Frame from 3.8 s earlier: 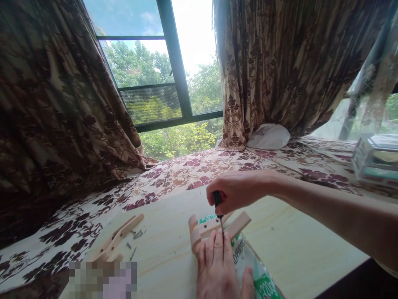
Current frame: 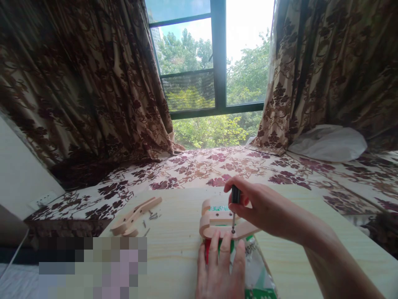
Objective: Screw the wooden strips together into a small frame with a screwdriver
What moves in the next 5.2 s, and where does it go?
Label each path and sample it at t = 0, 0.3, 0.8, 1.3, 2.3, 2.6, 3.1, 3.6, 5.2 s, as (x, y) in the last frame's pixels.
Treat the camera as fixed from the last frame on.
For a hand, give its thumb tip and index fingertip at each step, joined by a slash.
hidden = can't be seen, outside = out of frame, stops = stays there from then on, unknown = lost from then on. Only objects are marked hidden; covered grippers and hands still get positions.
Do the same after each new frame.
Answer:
right hand: (232, 205)/(225, 194) (232, 204)/(225, 194) (232, 204)/(225, 193) (232, 201)/(224, 190) (232, 198)/(235, 197) (231, 199)/(241, 201) (230, 198)/(241, 199) (230, 195)/(240, 198) (235, 202)/(239, 207)

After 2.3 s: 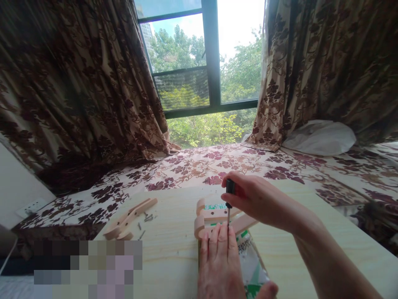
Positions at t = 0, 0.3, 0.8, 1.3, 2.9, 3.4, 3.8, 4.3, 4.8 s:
left hand: (272, 285)/(232, 228) (273, 285)/(232, 229) (204, 224)/(202, 210) (209, 229)/(205, 213) unknown
right hand: (226, 196)/(229, 195) (225, 197)/(235, 200) (223, 196)/(235, 197) (224, 194)/(233, 197) (229, 200)/(233, 205) (223, 195)/(236, 200) (224, 200)/(234, 204) (223, 197)/(230, 200) (224, 200)/(225, 198)

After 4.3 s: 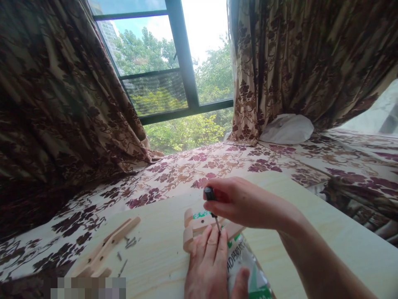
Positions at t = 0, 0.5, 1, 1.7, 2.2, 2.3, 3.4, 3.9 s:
left hand: (241, 267)/(224, 231) (238, 268)/(225, 233) (237, 266)/(224, 234) (235, 266)/(224, 232) (233, 265)/(224, 233) (231, 265)/(224, 233) unknown
right hand: (211, 206)/(218, 207) (212, 209)/(212, 207) (210, 205)/(216, 204) (212, 199)/(221, 200) (210, 199)/(222, 200) (211, 202)/(222, 203) (209, 204)/(221, 207) (210, 206)/(218, 210)

